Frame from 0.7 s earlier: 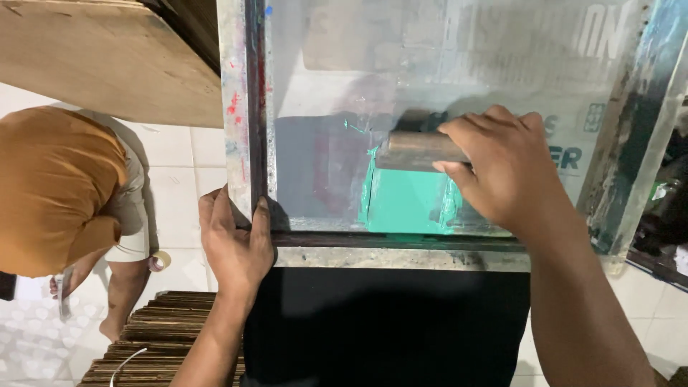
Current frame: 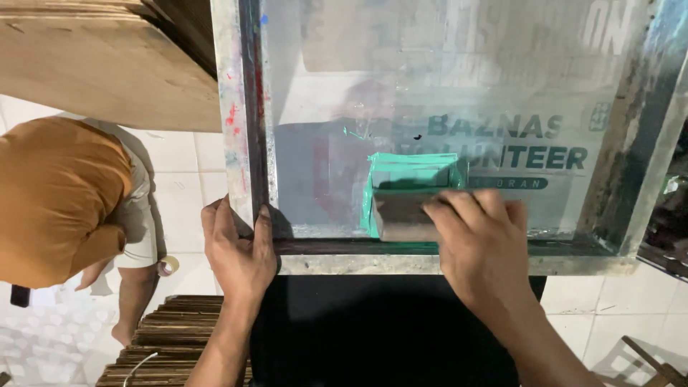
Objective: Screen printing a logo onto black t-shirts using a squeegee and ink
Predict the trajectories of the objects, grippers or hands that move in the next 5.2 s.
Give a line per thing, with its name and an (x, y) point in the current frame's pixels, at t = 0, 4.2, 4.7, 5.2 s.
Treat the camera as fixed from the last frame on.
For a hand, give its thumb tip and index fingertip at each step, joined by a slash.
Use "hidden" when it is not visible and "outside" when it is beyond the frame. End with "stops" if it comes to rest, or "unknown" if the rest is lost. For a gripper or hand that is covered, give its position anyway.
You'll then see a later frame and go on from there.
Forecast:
screen printing frame: (451, 102) outside (514, 161) (463, 98)
wooden squeegee: (421, 215) hidden (437, 335) (420, 258)
left hand: (261, 210)/(244, 211) outside (270, 287)/(255, 247) (266, 222)/(242, 189)

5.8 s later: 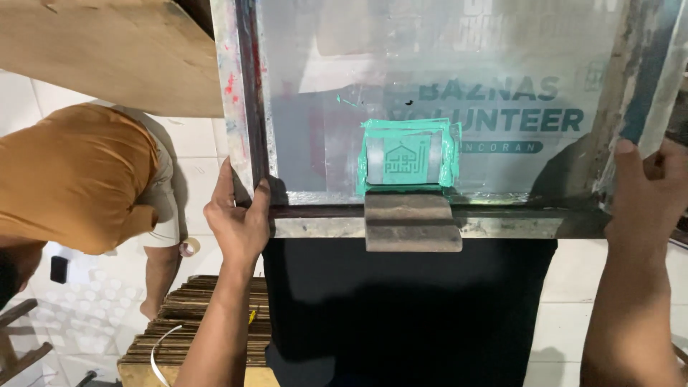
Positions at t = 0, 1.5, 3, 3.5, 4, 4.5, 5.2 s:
screen printing frame: (446, 65) (439, 69) (443, 66) (445, 66) (445, 61) (451, 54) (455, 50)
wooden squeegee: (412, 221) (414, 227) (413, 226) (414, 226) (412, 223) (416, 214) (425, 130)
left hand: (262, 182)/(246, 155) (262, 184)/(238, 157) (260, 182)/(243, 154) (262, 184)/(237, 159) (261, 174)/(246, 176) (265, 174)/(250, 180) (273, 174)/(247, 158)
right hand: (623, 145)/(642, 143) (625, 149)/(635, 157) (626, 145)/(635, 154) (627, 142)/(635, 160) (622, 142)/(639, 171) (418, 242)/(411, 202) (430, 142)/(432, 119)

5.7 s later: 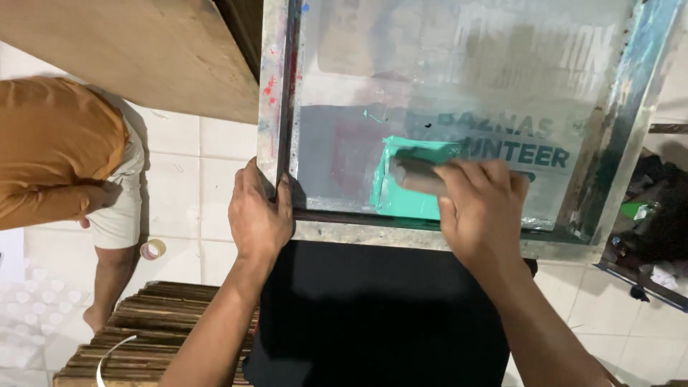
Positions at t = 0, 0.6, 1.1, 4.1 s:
screen printing frame: (460, 91) (458, 95) (461, 98) (596, 293)
wooden squeegee: (435, 178) (420, 236) (415, 238) outside
left hand: (284, 184)/(260, 165) (281, 182)/(260, 166) (278, 183)/(262, 172) (325, 335)/(314, 285)
right hand: (441, 201)/(437, 177) (418, 254)/(418, 228) (584, 183)/(594, 204) (673, 365)/outside

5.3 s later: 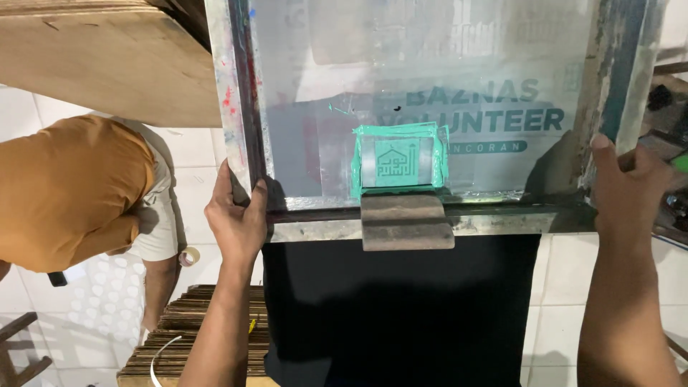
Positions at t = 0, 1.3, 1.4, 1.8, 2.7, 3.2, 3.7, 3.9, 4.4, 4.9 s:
right hand: (601, 137)/(613, 173) (624, 133)/(627, 171) (621, 133)/(623, 171) (623, 132)/(624, 168) (622, 133)/(619, 170) (623, 130)/(626, 167) (622, 128)/(618, 164) (620, 128)/(620, 166) (618, 130)/(614, 164) (614, 133)/(617, 171)

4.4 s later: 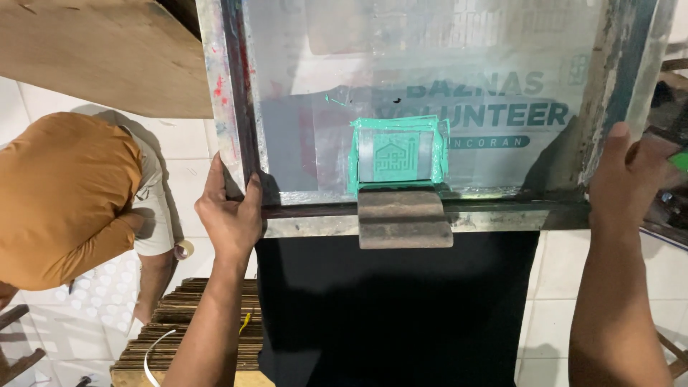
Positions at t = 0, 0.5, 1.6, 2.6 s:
wooden squeegee: (403, 219) (403, 220) (403, 218) (408, 173)
left hand: (251, 177)/(239, 153) (252, 177)/(235, 157) (256, 165)/(238, 190) (266, 167)/(242, 167)
right hand: (621, 127)/(615, 162) (617, 130)/(618, 169) (618, 129)/(618, 155) (414, 184)/(416, 161)

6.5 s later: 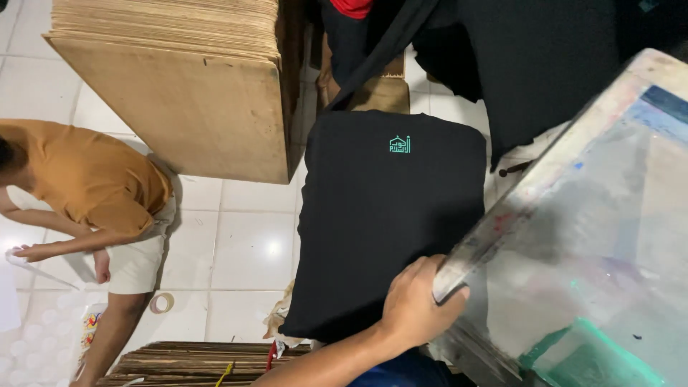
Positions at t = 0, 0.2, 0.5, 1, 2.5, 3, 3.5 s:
screen printing frame: (640, 269) (576, 191) (450, 134) (422, 104) (416, 112) stops
wooden squeegee: hidden (506, 306) (429, 219) (412, 176) (410, 184) stops
left hand: (462, 290)/(449, 268) (417, 233)/(406, 215) (343, 170)/(335, 173) (335, 138)/(325, 140) (331, 140)/(324, 143) (329, 142)/(321, 149) (328, 143)/(317, 151)

